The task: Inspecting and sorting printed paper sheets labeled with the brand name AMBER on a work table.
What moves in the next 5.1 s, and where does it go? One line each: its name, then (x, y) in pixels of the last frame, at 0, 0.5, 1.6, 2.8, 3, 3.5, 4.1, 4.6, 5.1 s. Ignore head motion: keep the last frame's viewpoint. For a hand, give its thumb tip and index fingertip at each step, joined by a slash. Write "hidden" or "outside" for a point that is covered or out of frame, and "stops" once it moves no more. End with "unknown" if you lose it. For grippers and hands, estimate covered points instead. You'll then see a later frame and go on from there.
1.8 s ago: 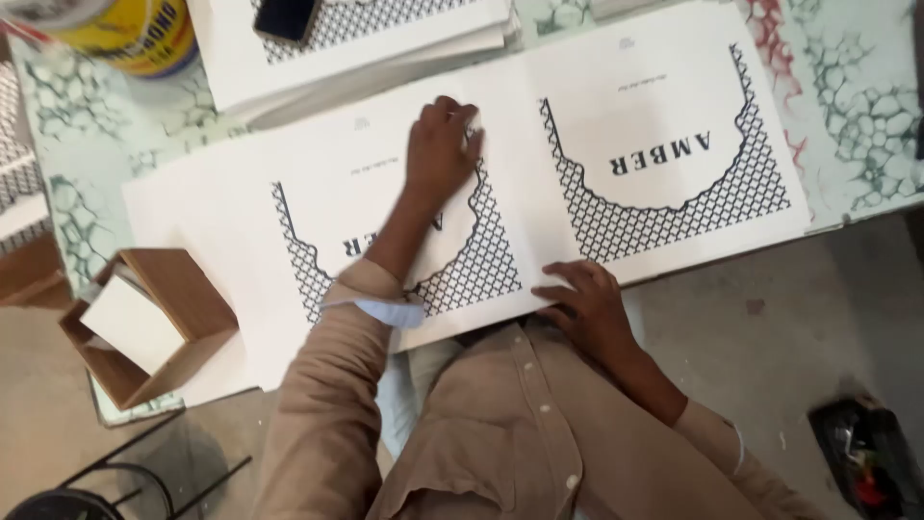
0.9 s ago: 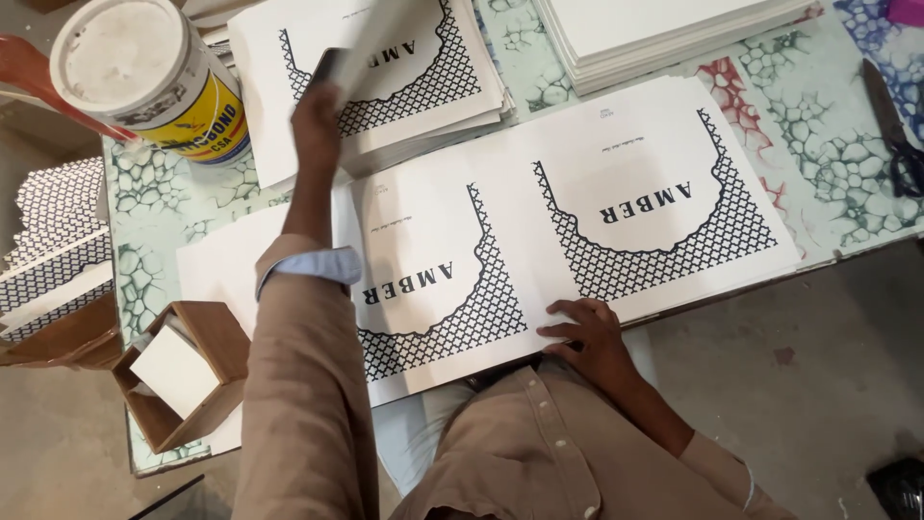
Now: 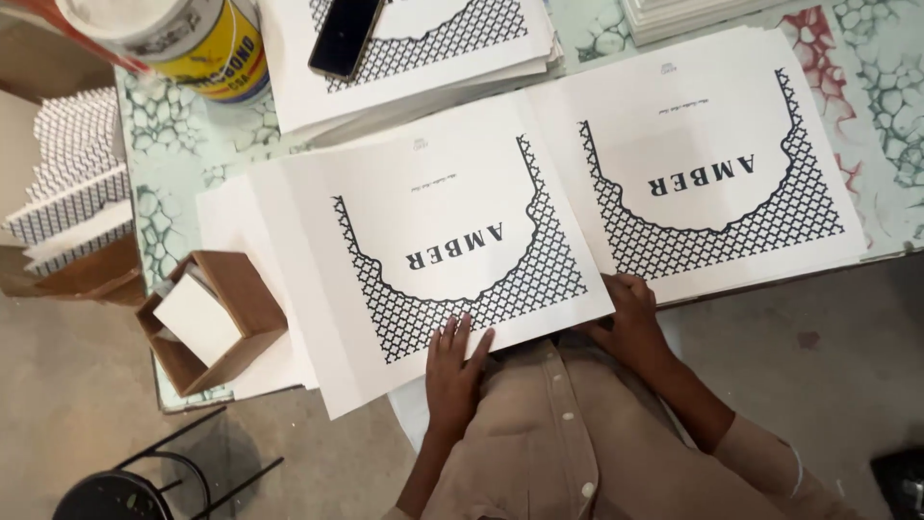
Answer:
left hand: (474, 363)/(487, 329) (456, 357)/(475, 328) (479, 351)/(469, 324) (533, 213)/(547, 194) (536, 211)/(547, 195) (539, 211)/(547, 195) (537, 216)/(553, 198) (538, 219)/(553, 193) (542, 216)/(542, 213)
right hand: (577, 327)/(593, 279) (591, 335)/(589, 299) (556, 288)/(556, 251) (579, 255)/(567, 254) (574, 255)/(570, 254) (574, 253)/(568, 256) (598, 250)/(584, 231) (596, 255)/(580, 234) (596, 252)/(590, 253)

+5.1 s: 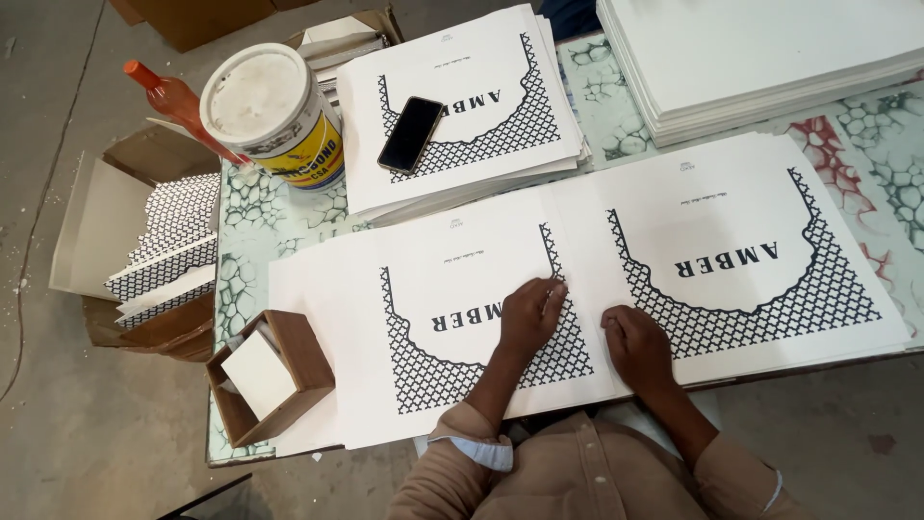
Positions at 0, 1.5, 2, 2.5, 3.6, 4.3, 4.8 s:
white AMBER printed sheet: (458, 308) (455, 308) (456, 308) (455, 311) (458, 328) (451, 332) (451, 332)
left hand: (558, 286)/(559, 283) (559, 310)/(552, 302) (553, 306)/(551, 301) (546, 305)/(547, 303) (564, 310)/(566, 301) (564, 323)/(557, 323) (556, 325)/(557, 316)
right hand: (613, 321)/(608, 322) (624, 309)/(617, 315) (629, 313)/(617, 304) (686, 295)/(676, 250) (559, 243)/(554, 220) (524, 262)/(535, 216) (526, 264)/(536, 222)

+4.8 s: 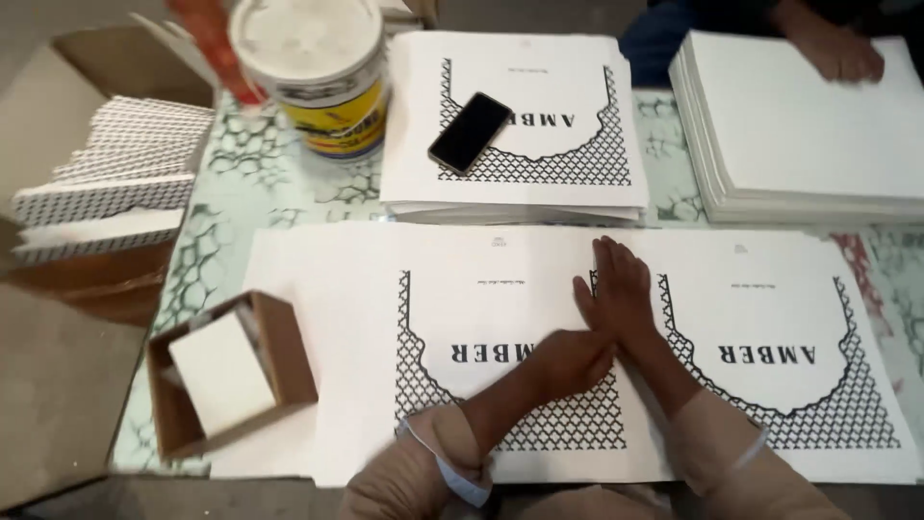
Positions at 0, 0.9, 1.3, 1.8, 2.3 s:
left hand: (610, 357)/(611, 347) (579, 305)/(577, 303) (585, 310)/(582, 304) (564, 269)/(555, 260) (554, 221)/(540, 221)
right hand: (576, 279)/(598, 237) (589, 454)/(605, 398) (599, 444)/(606, 403) (600, 443)/(603, 402) (578, 475)/(598, 404)

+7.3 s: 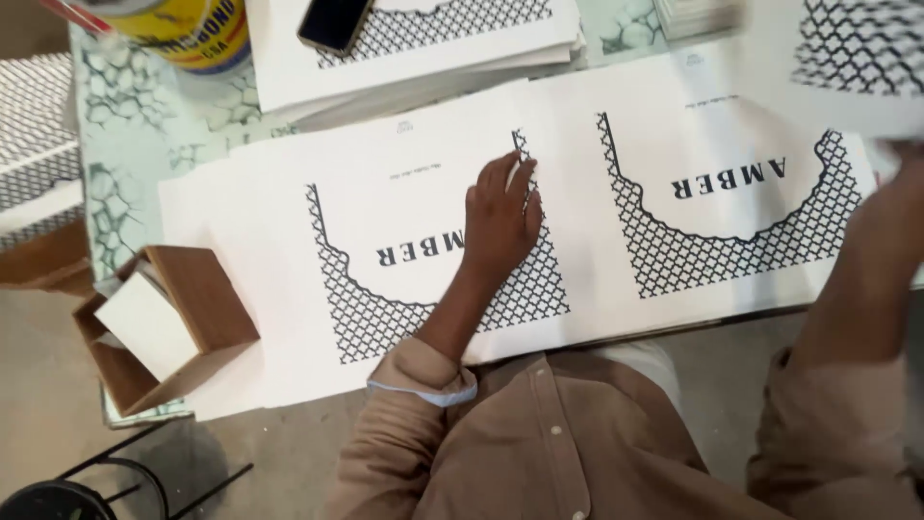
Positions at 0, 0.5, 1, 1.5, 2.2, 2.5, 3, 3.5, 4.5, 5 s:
white AMBER printed sheet: hidden (774, 175) (728, 184) (726, 185) (718, 191) (719, 188) (730, 183) stops
left hand: (535, 199)/(531, 165) (536, 187)/(524, 142) (526, 176)/(522, 135) (527, 176)/(531, 142) (539, 180)/(535, 142) stops

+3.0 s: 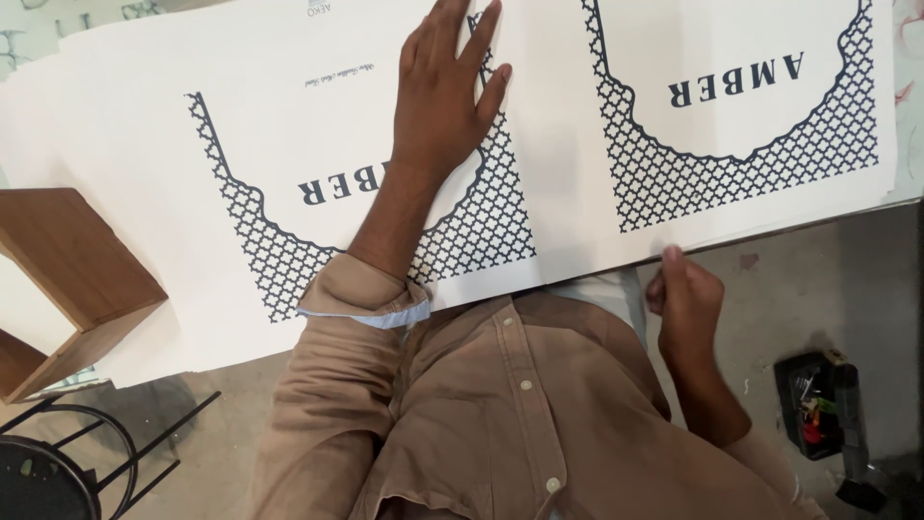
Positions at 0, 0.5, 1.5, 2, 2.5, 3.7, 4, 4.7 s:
white AMBER printed sheet: hidden hidden hidden hidden hidden (365, 166) (361, 183) (345, 189)
left hand: (503, 70)/(493, 6) (502, 72)/(493, 10) (503, 72)/(487, 3) (504, 71)/(485, 4) outside (460, 323)/(453, 280) (454, 330)/(456, 290) (447, 319)/(443, 291)
right hand: (656, 261)/(645, 288) (553, 286)/(551, 262) (547, 287)/(551, 264) (548, 285)/(552, 262) (551, 275)/(554, 253) (634, 215)/(611, 175) (567, 215)/(571, 175) (517, 235)/(518, 181)

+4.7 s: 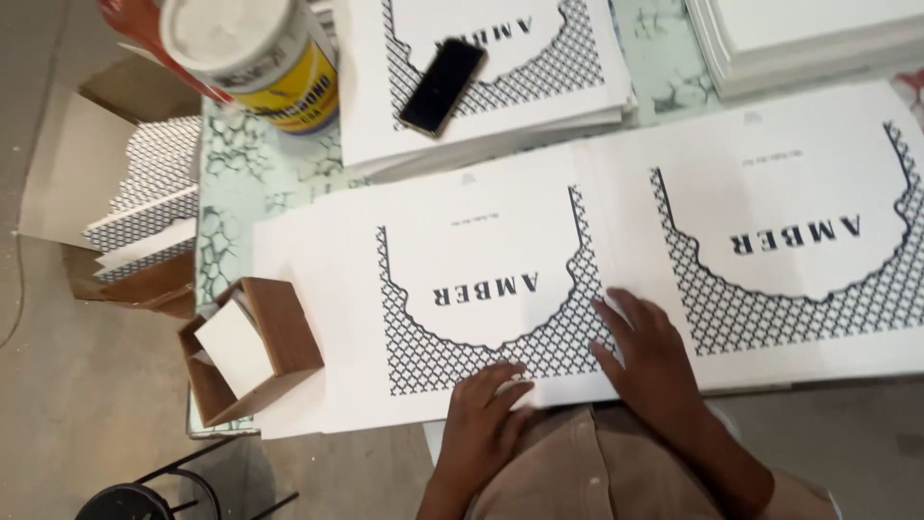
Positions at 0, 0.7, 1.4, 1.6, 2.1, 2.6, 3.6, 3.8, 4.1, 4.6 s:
white AMBER printed sheet: hidden outside outside (828, 27) (905, 197) (785, 236) (784, 233) (782, 233) (776, 229) (773, 233)
left hand: (529, 410)/(528, 383) (584, 248)/(594, 234) (587, 244)/(596, 232) (576, 241)/(575, 210) (579, 220)/(574, 188) (582, 214)/(575, 177) stops
right hand: (595, 347)/(597, 301) (586, 346)/(596, 307) (878, 102)/(875, 91) (921, 173)/(919, 147) (836, 332)/(847, 310) (769, 357)/(773, 328) (785, 361)/(759, 355) (727, 386)/(713, 396) (715, 388)/(702, 399) (705, 385)/(697, 399)

